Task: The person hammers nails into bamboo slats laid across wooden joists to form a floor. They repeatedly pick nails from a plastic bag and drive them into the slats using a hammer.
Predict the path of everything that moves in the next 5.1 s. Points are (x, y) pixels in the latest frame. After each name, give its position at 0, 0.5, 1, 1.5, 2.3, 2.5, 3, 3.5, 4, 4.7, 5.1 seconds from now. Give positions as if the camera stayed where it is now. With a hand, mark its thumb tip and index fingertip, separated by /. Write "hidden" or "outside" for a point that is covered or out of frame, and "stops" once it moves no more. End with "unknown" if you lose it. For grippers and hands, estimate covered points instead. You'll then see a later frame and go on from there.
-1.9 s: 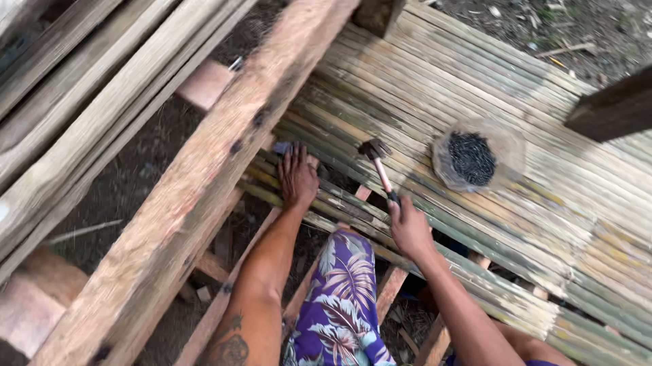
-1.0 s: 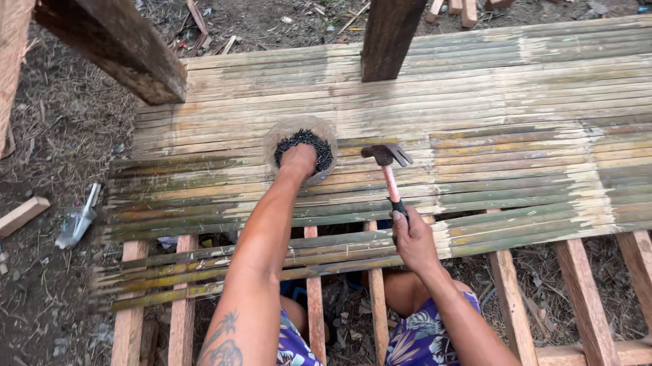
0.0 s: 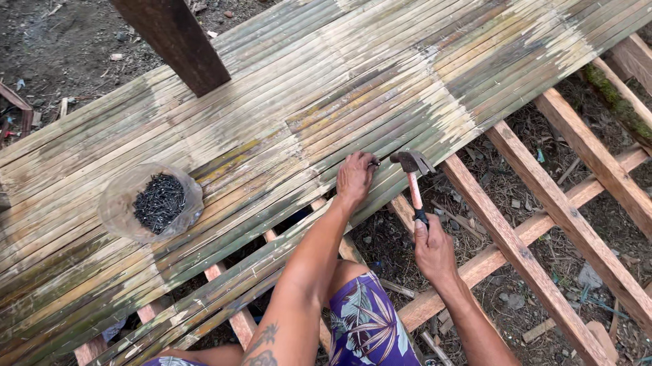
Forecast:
claw hammer with pink and black handle: (415, 190) (410, 190) (396, 200) (413, 207) (403, 165) (403, 193) (378, 162) (308, 201) (310, 200) (356, 206) (349, 196)
left hand: (374, 167)/(374, 161) (369, 170)/(372, 159) (323, 220)/(310, 205) (321, 211)/(312, 175) (321, 212)/(312, 178) (322, 215)/(312, 180) (315, 210)/(307, 180) (180, 192)/(174, 187) (193, 193)/(197, 189) (314, 198)/(312, 189) (313, 203)/(309, 187)
right hand: (420, 222)/(420, 221) (412, 216)/(414, 218) (401, 229)/(404, 233) (418, 238)/(419, 239) (403, 205)/(405, 209) (403, 208)/(406, 207) (386, 198)/(392, 203) (326, 214)/(340, 215) (327, 214)/(339, 214) (372, 228)/(379, 227) (369, 221)/(376, 227)

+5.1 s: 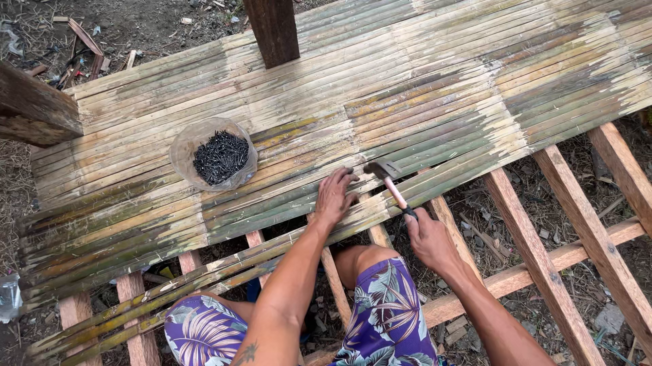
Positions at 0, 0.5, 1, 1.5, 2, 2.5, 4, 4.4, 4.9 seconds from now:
claw hammer with pink and black handle: (394, 192) (417, 193) (381, 189) (314, 172) (311, 174) (337, 201) (328, 207) (305, 208) (303, 209)
left hand: (354, 194)/(353, 178) (347, 202)/(345, 170) (315, 195)/(313, 168) (254, 155)/(251, 148) (237, 149)/(239, 143) (310, 194)/(308, 189) (289, 196)/(291, 186) (248, 154)/(251, 146) (246, 166)/(247, 166)
right hand: (411, 219)/(415, 227) (417, 217)/(414, 219) (400, 210)/(409, 209) (331, 185)/(340, 185) (327, 203)/(336, 212) (343, 235)/(349, 230) (336, 239)/(345, 237) (314, 235)/(323, 234) (312, 235)/(319, 232)

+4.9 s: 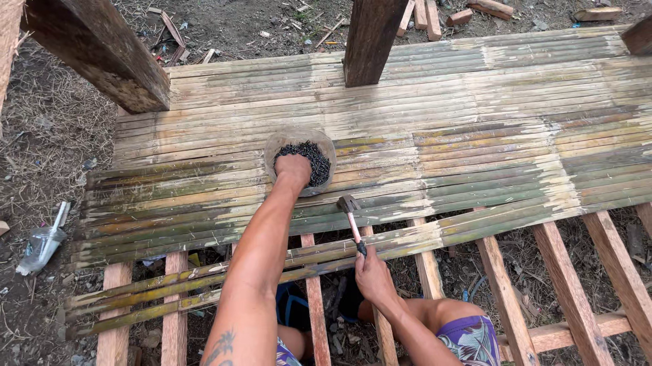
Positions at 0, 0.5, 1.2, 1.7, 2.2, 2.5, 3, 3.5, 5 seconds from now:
claw hammer with pink and black handle: (354, 226) (354, 230) (323, 233) (322, 242) (339, 226) (321, 255) (330, 239) (330, 235) (237, 248)
left hand: (302, 171)/(302, 171) (291, 182)/(289, 169) (287, 222)/(288, 215) (303, 229)/(301, 220) (283, 228)/(289, 207) (282, 224)/(289, 208) (307, 171)/(307, 162) (304, 185)/(309, 181) (220, 245)/(217, 237)
right hand: (359, 254)/(366, 252) (359, 258)/(364, 261) (338, 262)/(346, 263) (339, 272)/(345, 271) (350, 269)/(350, 263) (333, 277)/(338, 275) (344, 268)/(351, 267) (339, 258)/(346, 258) (254, 269)/(264, 265)

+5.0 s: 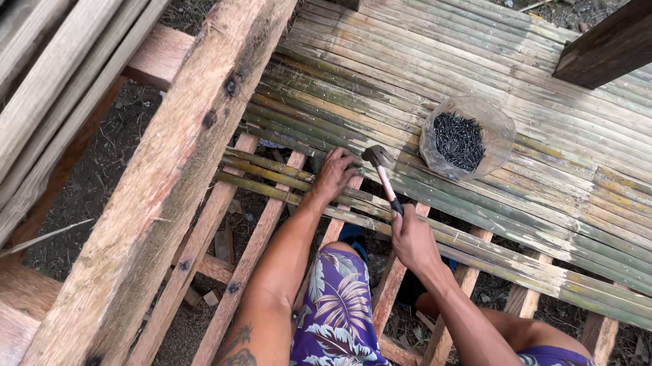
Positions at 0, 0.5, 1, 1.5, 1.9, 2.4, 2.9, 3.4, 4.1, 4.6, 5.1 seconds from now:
claw hammer with pink and black handle: (386, 183) (402, 161) (428, 170) (425, 200) (432, 207) (429, 208) (425, 202) (329, 155) (325, 146) (337, 152) (314, 139)
left hand: (356, 170)/(356, 162) (341, 163)/(337, 145) (344, 162)/(340, 145) (371, 150)/(373, 135) (453, 138)/(450, 140) (452, 142)/(456, 136) (328, 150)/(328, 140) (295, 142)/(292, 136) (277, 142)/(275, 138) (277, 141)/(265, 127) (277, 143)/(269, 131)
right hand: (394, 209)/(401, 211) (407, 197)/(411, 198) (415, 196)/(420, 192) (434, 226)/(442, 227) (436, 232)/(443, 234) (436, 232)/(442, 236) (429, 228)/(436, 233) (344, 181)/(349, 177) (339, 171)/(346, 176) (348, 180)/(353, 182) (333, 167)/(342, 165)

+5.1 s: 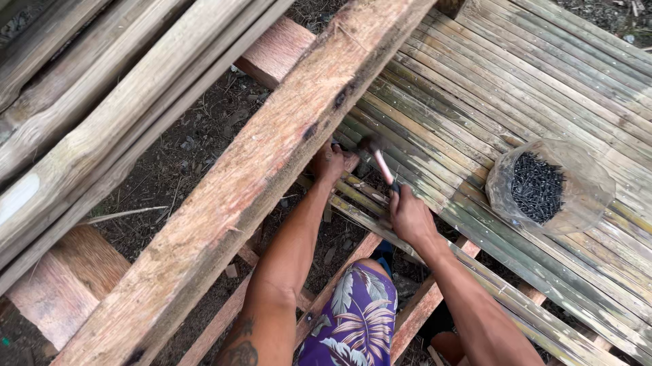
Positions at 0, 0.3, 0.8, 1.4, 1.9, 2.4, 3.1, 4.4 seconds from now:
claw hammer with pink and black handle: (383, 167) (385, 173) (413, 175) (486, 251) (488, 254) (485, 240) (346, 154) (351, 135)
left hand: (337, 155)/(330, 141) (338, 149)/(330, 137) (335, 173)/(344, 145) (536, 197)/(531, 196) (519, 198)/(512, 196) (523, 190)/(529, 180) (300, 141)/(295, 139) (297, 163)/(300, 157)
right hand: (398, 202)/(407, 202) (401, 193)/(406, 187) (414, 204)/(423, 207) (488, 270)/(494, 274) (489, 273)/(495, 275) (486, 270)/(493, 275) (360, 180)/(360, 175) (357, 155)/(364, 163)

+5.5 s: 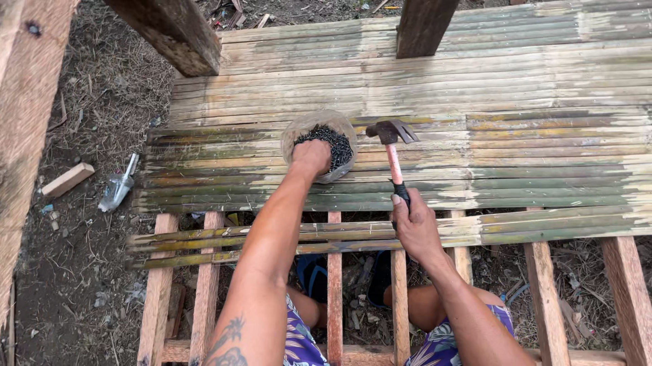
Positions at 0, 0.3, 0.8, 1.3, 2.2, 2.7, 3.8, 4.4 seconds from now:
claw hammer with pink and black handle: (394, 164) (406, 165) (557, 245) (577, 264) (548, 270) (586, 261) (521, 209) (438, 198)
long green bamboo slat: (472, 220) (472, 220) (472, 220) (472, 220) (454, 210) (461, 201) (462, 203) (475, 216)
left hand: (323, 157)/(323, 155) (332, 134)/(325, 128) (503, 201)/(507, 191) (528, 218)/(531, 212) (453, 228)/(436, 207) (453, 222)/(456, 184) (447, 216)/(454, 181) (341, 147)/(339, 143)
right hand: (395, 197)/(398, 202) (404, 199)/(404, 204) (549, 279)/(553, 281) (572, 290)/(567, 289) (537, 303)/(534, 305) (569, 293)/(558, 294) (522, 240)/(525, 240) (452, 223)/(462, 226)

